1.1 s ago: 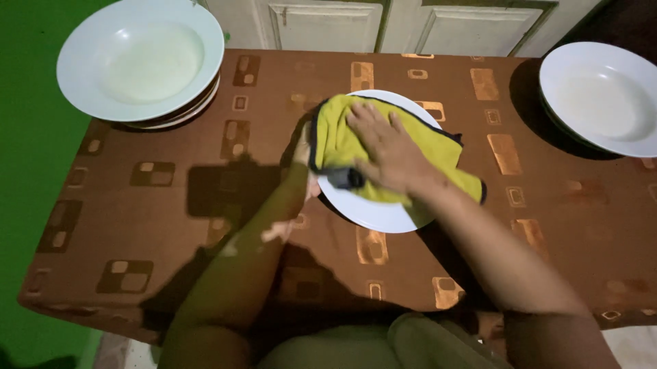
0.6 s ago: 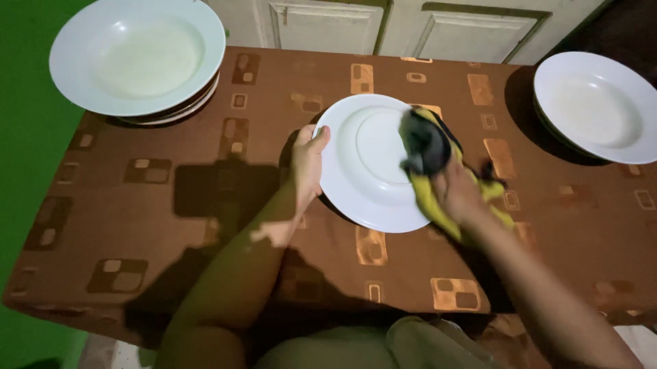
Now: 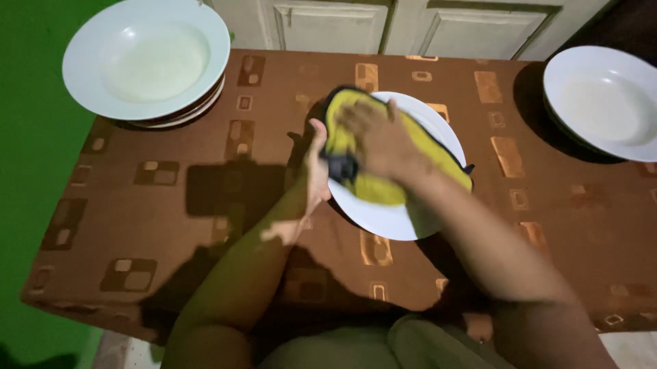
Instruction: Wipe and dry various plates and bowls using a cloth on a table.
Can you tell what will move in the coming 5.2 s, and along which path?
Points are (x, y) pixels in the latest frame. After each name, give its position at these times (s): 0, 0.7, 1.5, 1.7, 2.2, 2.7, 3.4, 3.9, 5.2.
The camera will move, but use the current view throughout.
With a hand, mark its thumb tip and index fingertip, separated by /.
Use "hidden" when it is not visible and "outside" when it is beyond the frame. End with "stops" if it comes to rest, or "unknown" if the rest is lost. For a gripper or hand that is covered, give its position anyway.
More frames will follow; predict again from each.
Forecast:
yellow and grey cloth: (385, 149) (460, 150) (460, 150) (460, 150) (460, 150) (494, 140) (384, 138) (365, 140) (383, 165)
white deep plate: (395, 165) (356, 91) (588, 78) (605, 86) (609, 99) (615, 101) stops
pale blue-white deep plate: (148, 59) (148, 59) (148, 59) (150, 56) (216, 56) (380, 135) (398, 142) (404, 140) (412, 144)
left hand: (319, 115)/(340, 122) (272, 102)/(268, 84) (203, 100)/(176, 87) (199, 99)/(187, 100) (183, 101)/(202, 101) (377, 170)/(366, 162) (334, 136)/(309, 123) (342, 126)/(329, 119) (351, 121)/(351, 129)
right hand: (350, 156)/(342, 121) (470, 90)/(461, 75) (584, 103)/(575, 105) (591, 124)/(583, 117) (559, 136)/(575, 121) (507, 132)/(499, 122) (374, 166)/(372, 135) (356, 176)/(348, 139) (360, 192)/(370, 167)

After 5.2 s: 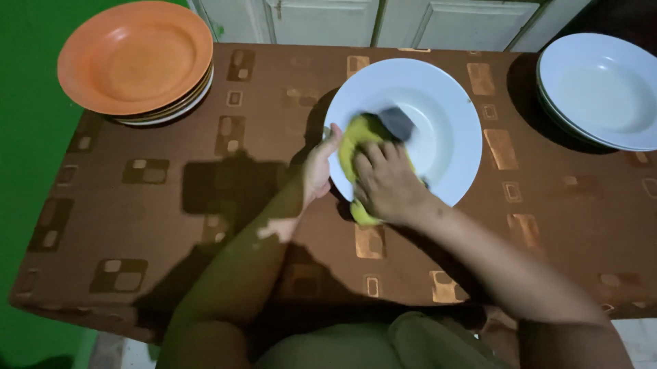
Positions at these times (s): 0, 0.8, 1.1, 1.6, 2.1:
yellow and grey cloth: (376, 159) (376, 186) (370, 93) (425, 185) (435, 170)
left hand: (342, 115)/(342, 124) (328, 111)/(325, 121) (335, 116)/(342, 119) (343, 109)/(343, 113) (334, 123)/(348, 112)
right hand: (353, 187)/(363, 162) (345, 215)/(360, 168) (345, 128)/(353, 88) (395, 210)/(409, 183) (394, 188)/(414, 155)

